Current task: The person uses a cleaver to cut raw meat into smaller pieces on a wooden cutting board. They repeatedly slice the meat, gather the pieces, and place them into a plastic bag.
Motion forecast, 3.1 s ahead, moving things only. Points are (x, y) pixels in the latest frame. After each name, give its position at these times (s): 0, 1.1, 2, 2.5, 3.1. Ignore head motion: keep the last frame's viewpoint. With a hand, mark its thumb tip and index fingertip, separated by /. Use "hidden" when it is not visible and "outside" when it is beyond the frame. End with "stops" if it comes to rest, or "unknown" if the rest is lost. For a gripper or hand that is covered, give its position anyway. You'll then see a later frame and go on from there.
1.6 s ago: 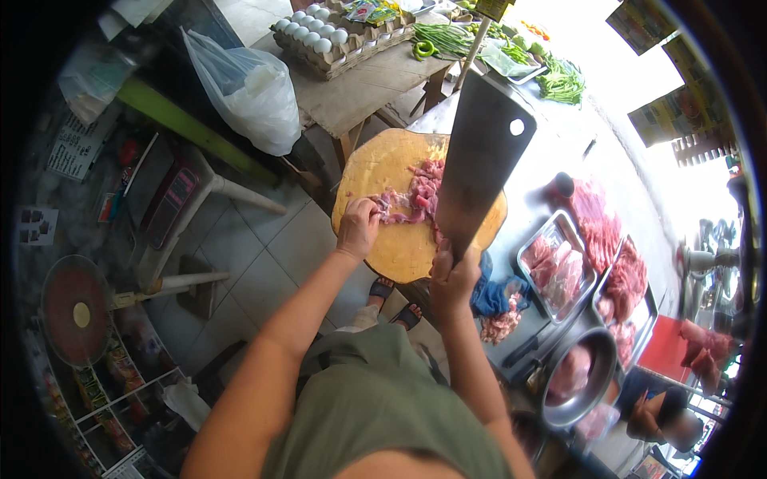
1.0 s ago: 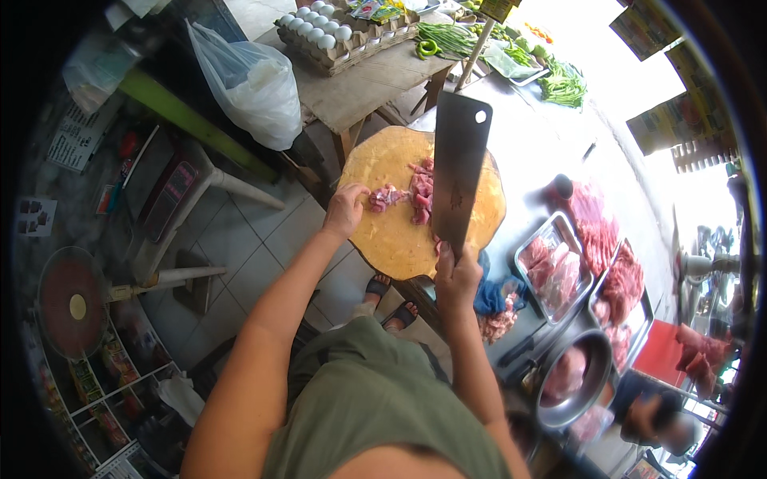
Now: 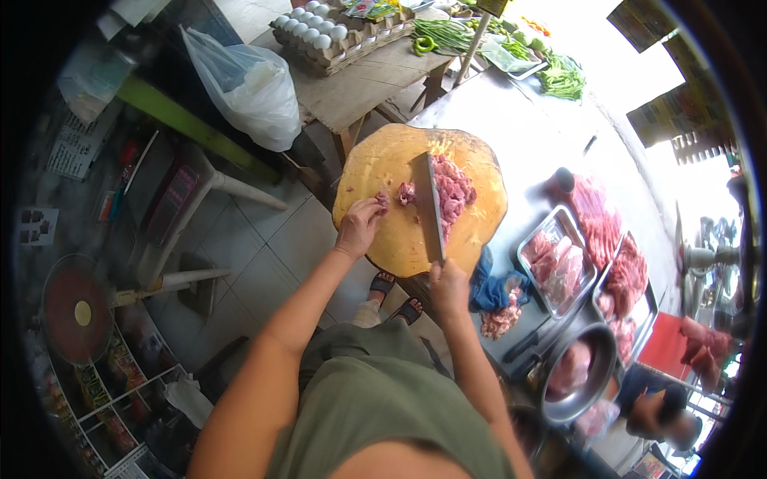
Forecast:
steel cleaver with black handle: (433, 218) (434, 210) (454, 178) (398, 210) (391, 238)
pile of chopped raw meat: (446, 192) (430, 196) (424, 202) (428, 197) (431, 198)
left hand: (373, 216)/(378, 205) (389, 195)/(394, 193) (379, 198)/(388, 188) (324, 174)/(325, 181) (340, 189)/(340, 200)
right hand: (435, 260)/(442, 266) (458, 256)/(463, 263) (481, 213)/(485, 218) (418, 255)/(425, 260) (415, 281)/(421, 287)

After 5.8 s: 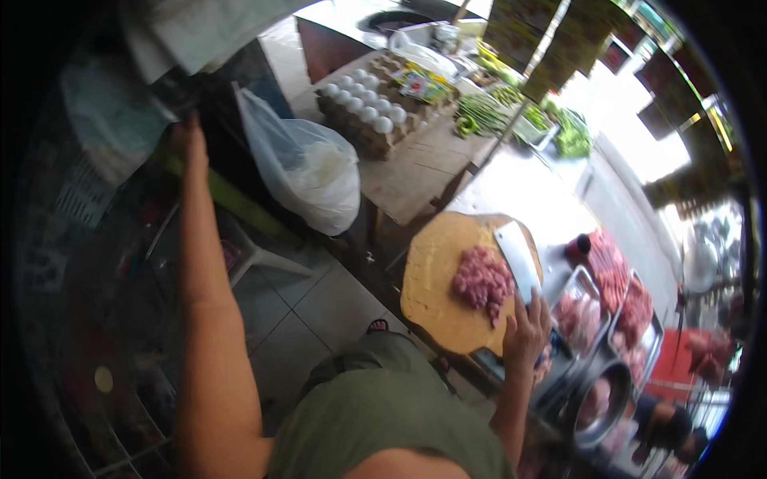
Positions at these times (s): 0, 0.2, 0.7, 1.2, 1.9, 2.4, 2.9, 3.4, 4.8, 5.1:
small clear plastic bag: hidden hidden hidden hidden (503, 323) (567, 384) (563, 363) (553, 373) (519, 335) (465, 330)
left hand: (204, 106)/(195, 115) (174, 113)/(176, 117) (159, 125)/(165, 116) (153, 134)/(148, 139) (496, 315)/(480, 336) (464, 284)/(467, 263) (543, 366)/(559, 324) (533, 364)/(527, 355) (499, 341)/(504, 323) (429, 334)/(439, 323)
right hand: (515, 322)/(521, 300) (513, 328)/(516, 299) (528, 372)/(535, 340) (516, 380)/(522, 371) (490, 343)/(505, 316) (573, 385)/(573, 382) (551, 354)/(551, 350) (604, 360)/(600, 361) (522, 345)/(534, 315) (483, 343)/(495, 314)

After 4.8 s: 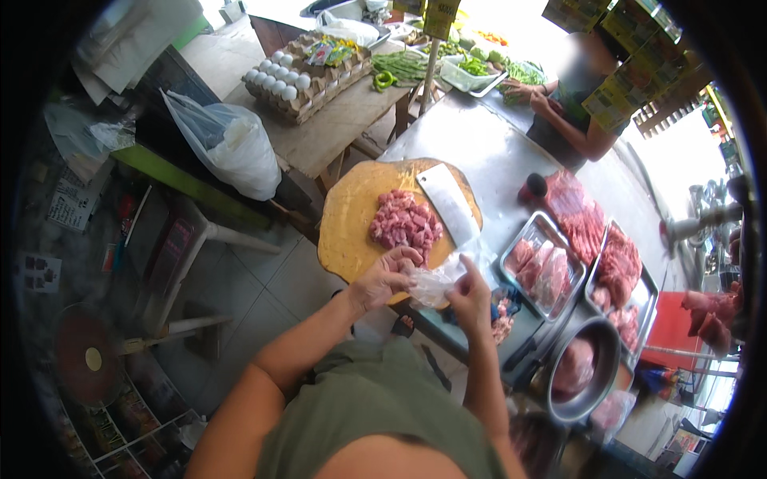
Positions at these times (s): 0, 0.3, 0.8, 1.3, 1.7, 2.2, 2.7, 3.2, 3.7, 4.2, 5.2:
pile of chopped raw meat: (405, 224) (405, 224) (401, 217) (410, 226) (421, 217) (404, 216) (394, 212) (327, 182) (363, 242) (377, 230) (364, 235)
small clear plastic bag: (441, 279) (389, 279) (289, 263) (336, 205) (391, 198) (415, 197) (416, 170) (338, 188) (381, 236) (378, 237) (371, 238)
left hand: (412, 284)/(418, 265) (349, 284)/(360, 272) (267, 279)/(265, 257) (323, 219)/(317, 194) (382, 216)/(389, 180) (390, 218)/(396, 180) (392, 171)/(397, 130) (303, 194)/(307, 132) (353, 235)/(367, 218) (362, 231)/(376, 195) (342, 246)/(361, 211)
right hand: (450, 292)/(461, 257) (410, 293)/(419, 259) (404, 230)/(394, 202) (424, 220)/(427, 206) (442, 223)/(429, 201) (408, 194)/(404, 188) (439, 244)/(452, 233) (373, 226)/(383, 195) (419, 212)/(418, 208) (402, 203)/(389, 190) (399, 249)/(408, 233)

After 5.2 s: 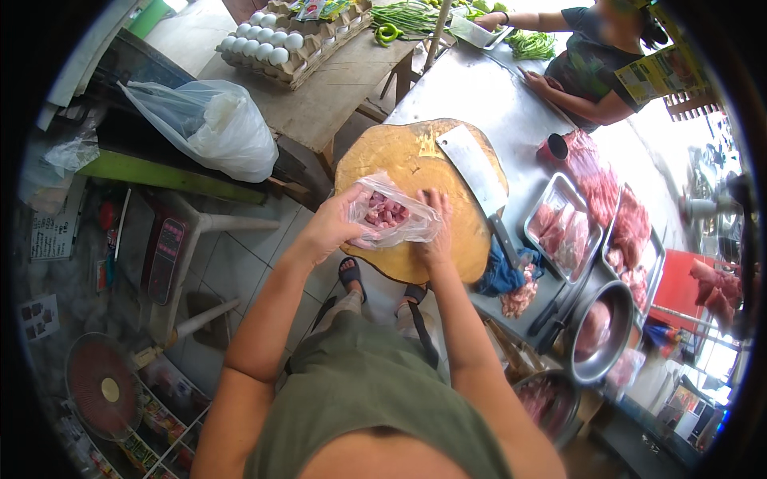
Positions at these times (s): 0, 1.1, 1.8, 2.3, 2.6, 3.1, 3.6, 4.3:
pile of chopped raw meat: (385, 213) (367, 203) (128, 230) (138, 224) (138, 224) (138, 224) (138, 224) (151, 234)
small clear plastic bag: (391, 214) (377, 198) (121, 211) (139, 212) (139, 212) (139, 212) (139, 212) (143, 228)
left hand: (365, 233)/(379, 187) (336, 229)/(365, 184) (105, 224)/(99, 212) (271, 283)/(270, 272) (258, 356)/(258, 356) (291, 345)/(288, 341) (284, 349)/(282, 353) (133, 205)/(138, 204)
right hand: (416, 219)/(424, 201) (458, 227)/(472, 213) (449, 223)/(462, 208) (439, 211)/(459, 217) (440, 204)/(462, 194) (424, 204)/(446, 193) (439, 183)/(453, 189) (394, 209)/(410, 208)

